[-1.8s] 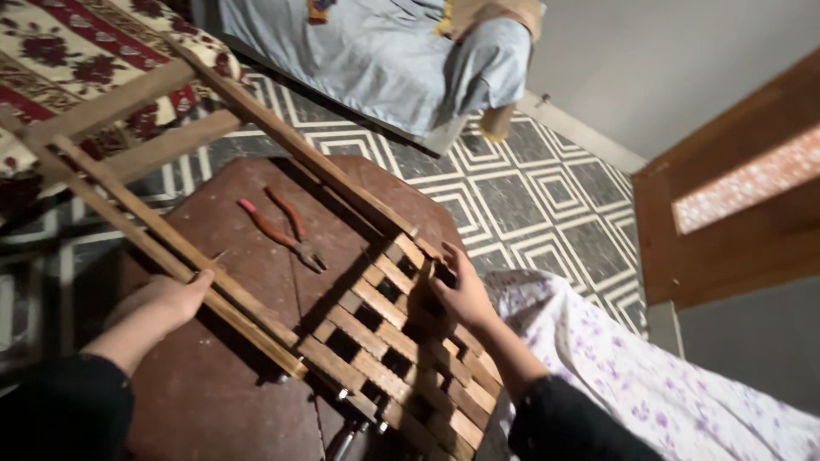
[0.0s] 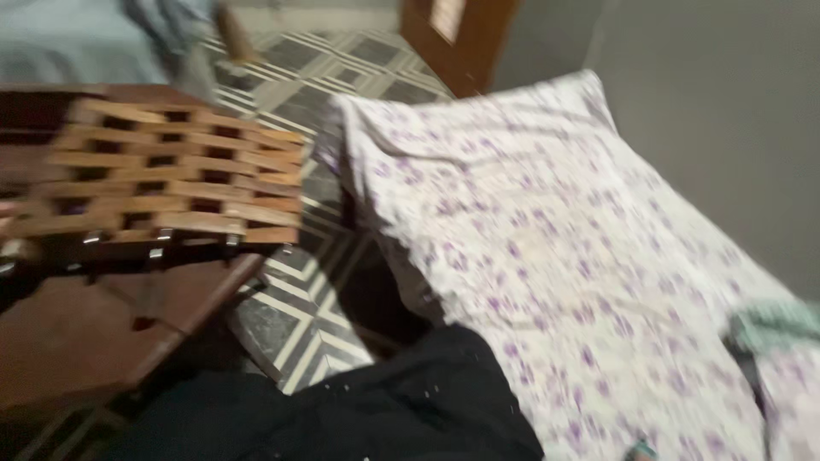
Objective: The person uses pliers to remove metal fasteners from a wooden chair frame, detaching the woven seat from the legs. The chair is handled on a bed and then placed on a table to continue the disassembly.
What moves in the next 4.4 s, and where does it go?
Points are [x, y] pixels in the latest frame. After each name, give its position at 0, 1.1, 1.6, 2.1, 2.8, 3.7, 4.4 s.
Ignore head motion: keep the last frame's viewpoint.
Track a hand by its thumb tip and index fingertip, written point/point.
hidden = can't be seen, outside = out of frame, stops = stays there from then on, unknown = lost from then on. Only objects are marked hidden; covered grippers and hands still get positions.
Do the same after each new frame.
wooden folding chair with woven slat seat: [83, 166] [72, 179] [57, 173] [52, 170] [58, 173] [57, 181] [67, 174]
teal and yellow handled pliers: hidden [243, 277] [235, 289] [255, 282] [260, 278] [254, 286] [264, 291]
left hand: [60, 260]/[53, 249] [47, 260]/[6, 227] [32, 280]/outside [30, 288]/outside [39, 291]/outside [24, 300]/outside [39, 289]/outside
right hand: [596, 426]/[596, 432] [280, 271]/[288, 298] [270, 291]/[264, 316] [280, 294]/[269, 307] [285, 293]/[277, 308] [288, 294]/[275, 306] [291, 293]/[283, 306]

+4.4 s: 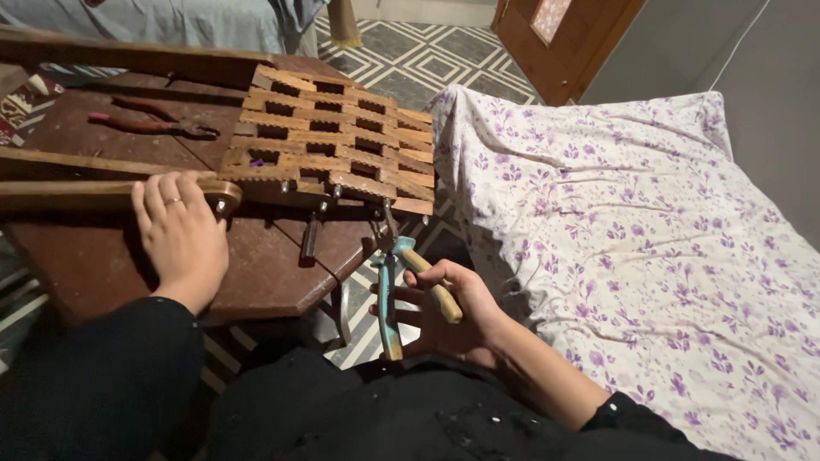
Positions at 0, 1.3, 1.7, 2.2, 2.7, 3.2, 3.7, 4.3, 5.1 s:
teal and yellow handled pliers: [398, 266] [406, 250] [407, 248] [407, 247] [405, 246] [407, 249] [396, 243] [394, 249] [408, 239]
left hand: [224, 217]/[193, 176] [228, 218]/[191, 181] [224, 220]/[187, 183] [225, 219]/[188, 182] [224, 218]/[187, 184] [227, 221]/[188, 186] [229, 220]/[191, 186] [227, 221]/[189, 187] [242, 222]/[209, 188]
right hand: [422, 275]/[411, 285] [399, 263]/[381, 270] [394, 272]/[389, 279] [395, 277]/[405, 282] [405, 268]/[386, 267] [404, 281]/[384, 272] [413, 256]/[374, 245] [407, 266]/[370, 255] [423, 255]/[383, 246]

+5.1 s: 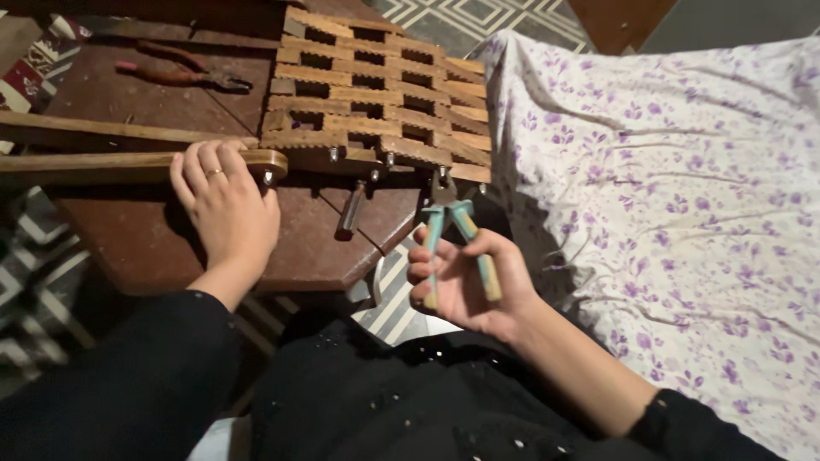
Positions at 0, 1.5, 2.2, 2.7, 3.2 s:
wooden folding chair with woven slat seat: [297, 85] [303, 69] [277, 61] [275, 67] [273, 69]
teal and yellow handled pliers: [450, 227] [463, 213] [451, 173] [449, 182] [450, 189]
right hand: [465, 247]/[421, 232] [451, 247]/[441, 255] [472, 199]/[428, 193] [467, 210]/[432, 204] [453, 221]/[431, 221]

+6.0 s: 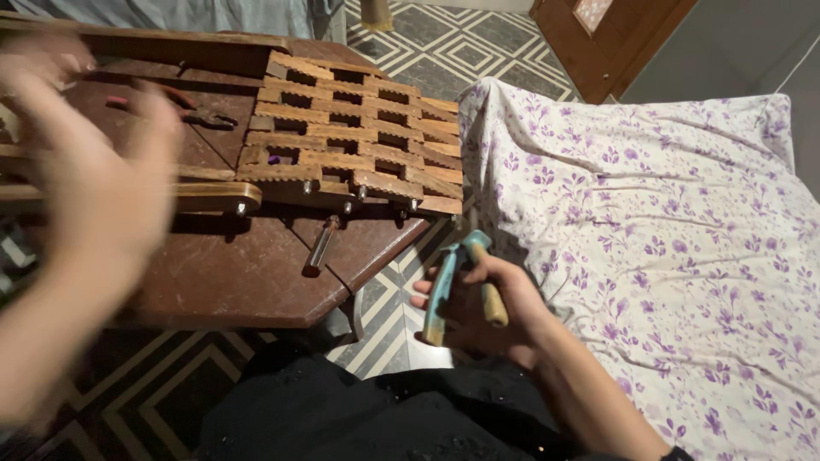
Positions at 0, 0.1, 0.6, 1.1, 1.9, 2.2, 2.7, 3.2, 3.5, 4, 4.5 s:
wooden folding chair with woven slat seat: [275, 120] [275, 120] [287, 113] [294, 115] [292, 111] [292, 114] [289, 113] [290, 108] stops
teal and yellow handled pliers: [465, 262] [451, 261] [397, 266] [392, 248] [413, 240] [396, 235] [411, 240] [411, 240] [403, 234] stops
left hand: [181, 165]/[68, 88] [229, 196]/[150, 125] [248, 208]/[238, 174] [258, 215]/[246, 180] [271, 217]/[253, 187] stops
right hand: [467, 276]/[429, 270] [457, 280]/[423, 274] [419, 295]/[362, 281] [405, 279]/[360, 262] [414, 273]/[395, 268] [430, 254]/[367, 231] [407, 278]/[400, 270] [427, 254]/[369, 244] [430, 267]/[356, 243] [435, 264]/[348, 243] [434, 265]/[357, 241]

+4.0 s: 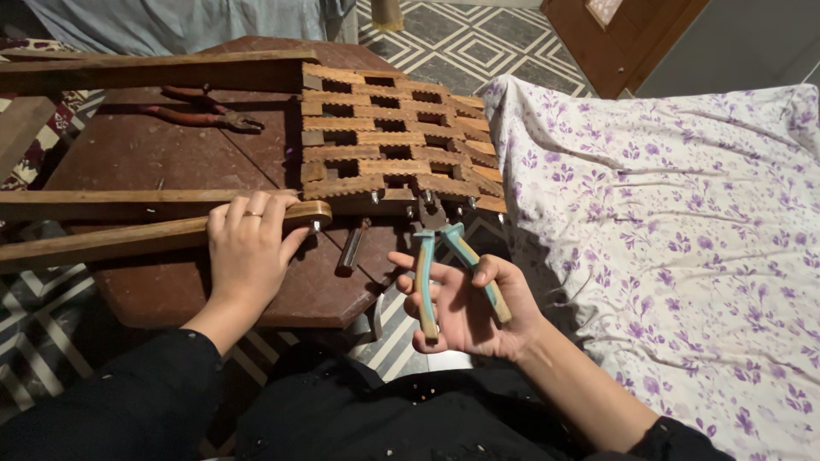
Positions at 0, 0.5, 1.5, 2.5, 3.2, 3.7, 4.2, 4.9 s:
teal and yellow handled pliers: [441, 252] [443, 250] [446, 256] [440, 264] [503, 264] stops
left hand: [307, 232]/[289, 201] [310, 230]/[291, 199] [312, 225]/[296, 192] [311, 219]/[297, 184] [310, 220]/[293, 187] stops
right hand: [482, 278]/[389, 258] [480, 279]/[397, 256] [470, 283]/[406, 262] [440, 295]/[416, 284] [510, 274]/[458, 253] stops

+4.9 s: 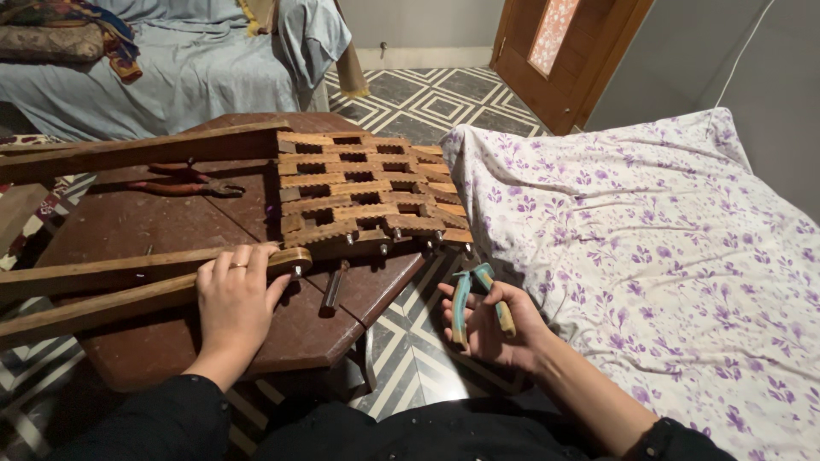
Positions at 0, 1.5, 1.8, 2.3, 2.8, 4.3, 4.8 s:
right hand: [484, 297]/[437, 288] [487, 330]/[442, 296] [491, 328]/[448, 302] [493, 314]/[451, 300] [477, 308]/[481, 306] [472, 313]/[466, 313] [489, 315]/[451, 304]

